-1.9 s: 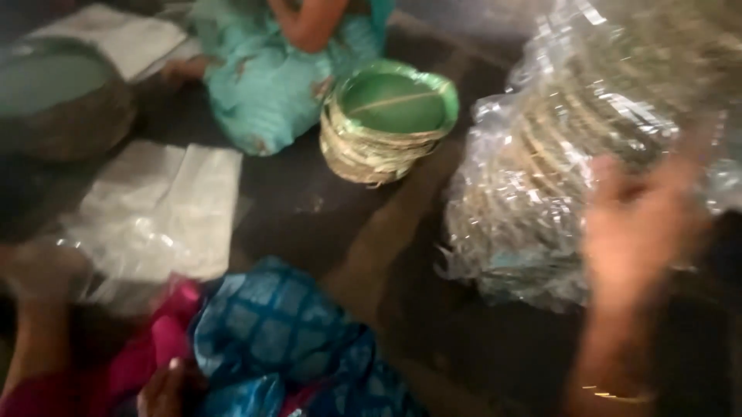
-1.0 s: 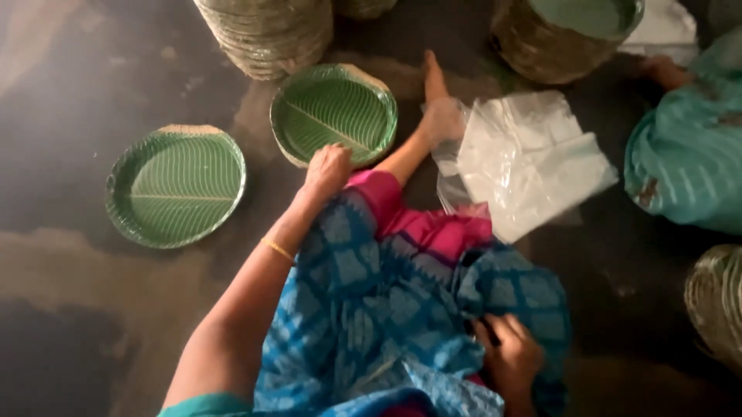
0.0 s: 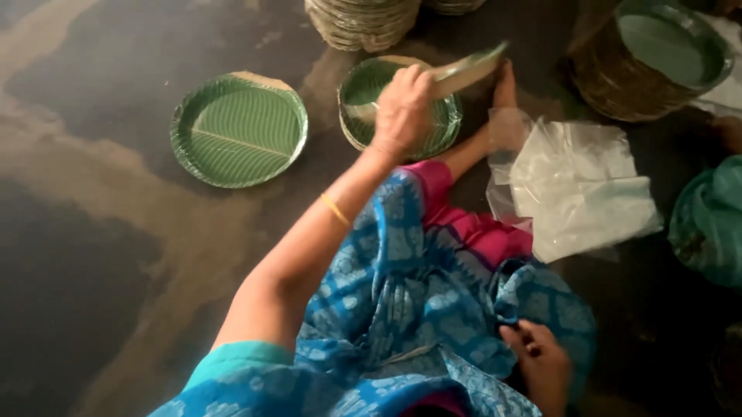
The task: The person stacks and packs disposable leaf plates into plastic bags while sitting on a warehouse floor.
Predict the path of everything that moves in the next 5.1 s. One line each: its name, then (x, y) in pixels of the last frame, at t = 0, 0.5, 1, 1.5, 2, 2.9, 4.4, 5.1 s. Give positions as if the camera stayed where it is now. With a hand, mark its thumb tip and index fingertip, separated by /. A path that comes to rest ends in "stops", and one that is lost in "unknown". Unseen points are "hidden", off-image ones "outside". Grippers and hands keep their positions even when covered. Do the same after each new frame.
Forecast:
stack of green leaf plates: (446, 79) (529, 301) (585, 359) (565, 337) (599, 405) (583, 397) (641, 396) (567, 352)
bunch of green leaf plates: outside outside outside outside outside outside (654, 347) outside
left hand: (423, 95)/(429, 84) (549, 364)/(545, 360) (463, 321)/(494, 327) (503, 272)/(553, 253) (713, 360)/(739, 360) outside (586, 387)/(571, 375) (732, 401)/outside
right hand: (509, 333)/(521, 322) (565, 343)/(619, 296) outside outside/(603, 390) outside outside (625, 391)/(663, 389) outside

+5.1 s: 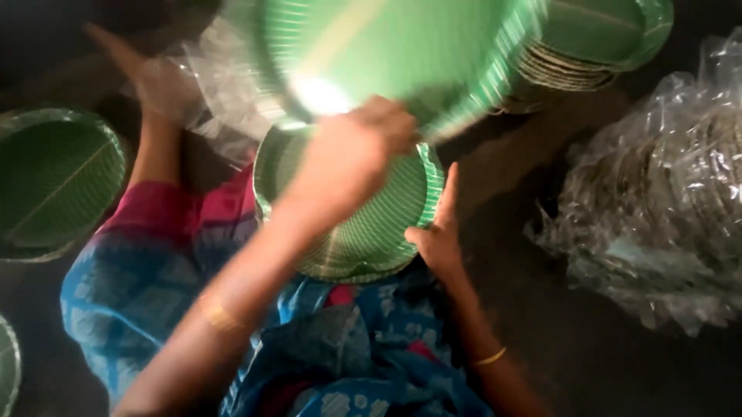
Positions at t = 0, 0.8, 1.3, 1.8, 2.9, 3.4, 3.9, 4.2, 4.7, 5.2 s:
stack of green leaf plates: (350, 203) (342, 186) (355, 181) (362, 172) (355, 211) (336, 176) (340, 181) (338, 177) (343, 189) (332, 179)
bent green leaf plate: hidden (468, 130) (496, 174) stops
bunch of green leaf plates: (56, 185) (56, 185) (56, 185) (56, 185) (56, 185) (71, 182) (22, 193) outside (321, 192) hidden
bunch of green leaf plates: hidden hidden hidden hidden hidden hidden hidden outside outside (18, 203)
left hand: (397, 142)/(400, 135) (406, 219)/(380, 160) (401, 242)/(406, 178) (410, 229)/(404, 166) (276, 180)/(282, 178) (116, 226)/(120, 225) (87, 216)/(46, 225) (6, 203)/(2, 207) (251, 269)/(256, 260) (84, 265)/(81, 261)
right hand: (410, 232)/(452, 163) (521, 156)/(485, 144) (431, 197)/(423, 203) (436, 142)/(434, 148) (417, 223)/(408, 208) (404, 220)/(381, 204) (391, 201)/(384, 191) (391, 193)/(386, 183) (411, 227)/(414, 175) (429, 183)/(406, 175)

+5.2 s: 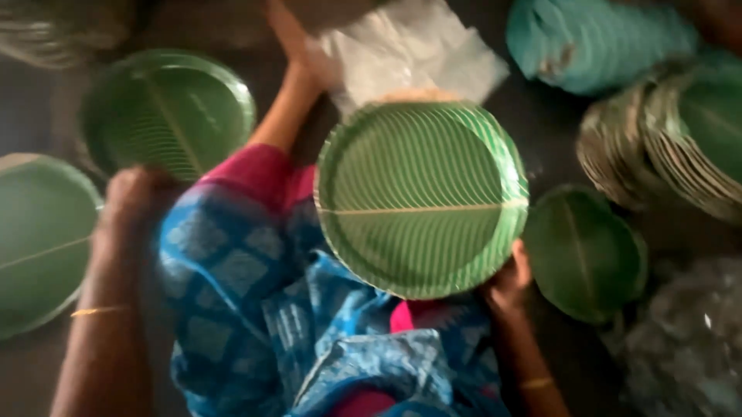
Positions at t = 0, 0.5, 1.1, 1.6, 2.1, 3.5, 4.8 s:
stack of green leaf plates: (421, 199) (410, 199) (421, 195) (405, 196) (340, 233) (312, 235) (314, 248)
bunch of green leaf plates: (168, 118) (194, 151) (485, 210) hidden hidden hidden hidden
left hand: (175, 188)/(173, 183) (209, 192)/(214, 168) (418, 336)/(432, 309) (426, 341)/(431, 307) (335, 288)/(322, 297) (321, 280)/(301, 301) (149, 312)/(156, 306)
right hand: (520, 244)/(495, 225) (514, 251)/(491, 232) (519, 257)/(494, 241) (510, 256)/(493, 240) (366, 234)/(359, 211) (323, 307)/(347, 245) (344, 301)/(360, 260)

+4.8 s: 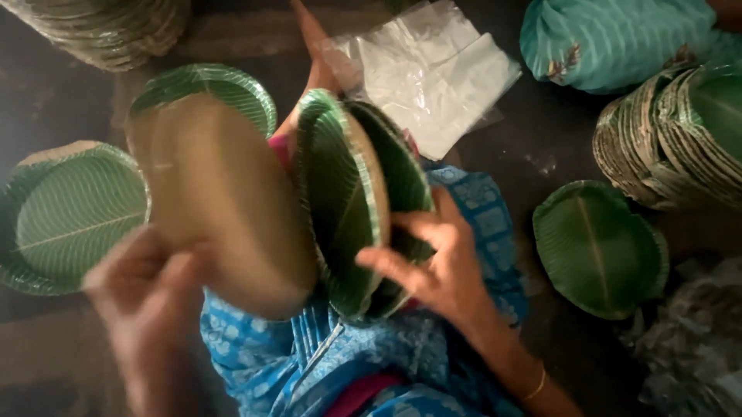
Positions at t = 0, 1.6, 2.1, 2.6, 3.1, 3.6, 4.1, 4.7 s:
stack of green leaf plates: (342, 206) (326, 175) (337, 194) (415, 206) (431, 221) (431, 227) (438, 222) (409, 219)
green leaf plate with brown edge: hidden outside outside outside outside (546, 114) (516, 141) (688, 210)
right hand: (368, 255)/(383, 220) (374, 270)/(377, 250) (376, 266)/(393, 253) (464, 244)/(458, 238) (490, 280)/(489, 267) (480, 285)/(488, 270) (485, 288)/(502, 268) (473, 278)/(479, 269)

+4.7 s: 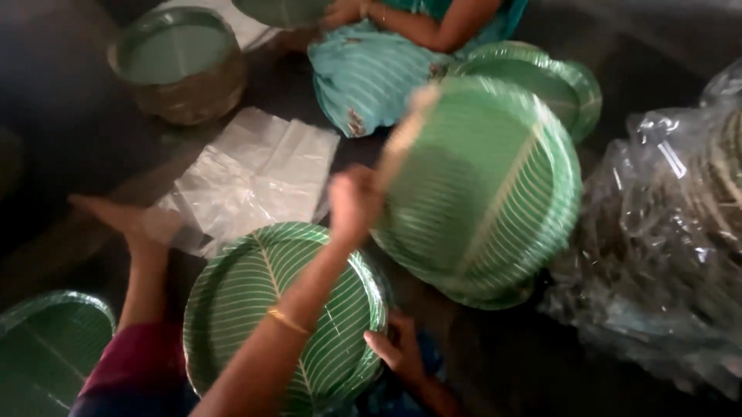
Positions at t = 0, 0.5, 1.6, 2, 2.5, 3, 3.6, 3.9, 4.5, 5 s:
stack of green leaf plates: (286, 321) (295, 317) (242, 341) (237, 345) (227, 334) (330, 280) (349, 281) (361, 307) (366, 300) (373, 303)
green leaf plate with brown edge: (478, 185) (479, 268) stops
left hand: (375, 184)/(371, 179) (362, 357)/(346, 340) (242, 400)/(236, 395) (229, 403)/(228, 401) (273, 414)/(238, 397) (192, 360)/(196, 353) (280, 273)/(275, 264) (296, 312)/(289, 304) (320, 251)/(302, 257) (306, 282)/(295, 296)
right hand: (372, 336)/(375, 323) (379, 306)/(374, 301) (260, 348)/(268, 329) (257, 355)/(262, 331) (263, 355)/(262, 333) (419, 262)/(406, 225) (434, 292)/(431, 243) (439, 302)/(448, 243) (306, 333)/(319, 268) (304, 339)/(322, 275)

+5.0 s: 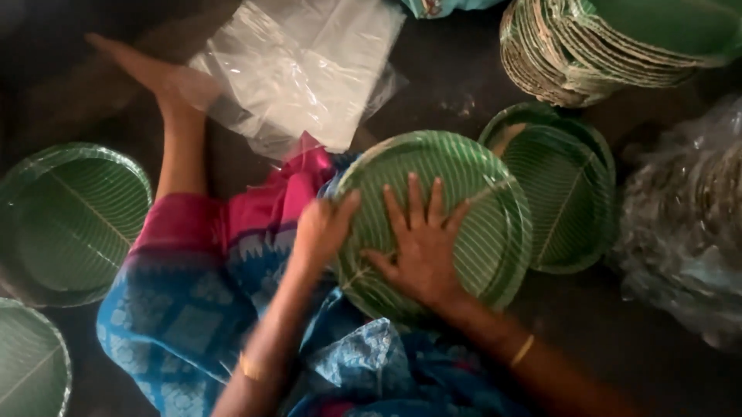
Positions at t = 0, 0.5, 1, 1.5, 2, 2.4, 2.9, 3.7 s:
stack of green leaf plates: (431, 227) (451, 216) (430, 223) (437, 230) (434, 232) (424, 222) stops
clear plastic bag: hidden hidden (292, 85) (301, 95) (261, 107) (377, 210) (363, 219) (358, 205)
left hand: (358, 195)/(341, 209) (372, 206)/(357, 210) (315, 132)/(307, 121) (315, 144)/(305, 128) (270, 83)/(272, 83) (436, 253)/(428, 228) (435, 288)/(425, 265) (419, 272)/(413, 251)
right hand: (362, 254)/(389, 189) (391, 231)/(409, 168) (348, 260)/(358, 194) (352, 259)/(367, 193) (349, 260)/(367, 196) (474, 212)/(445, 200) (461, 229)/(458, 234) (460, 222)/(459, 226)

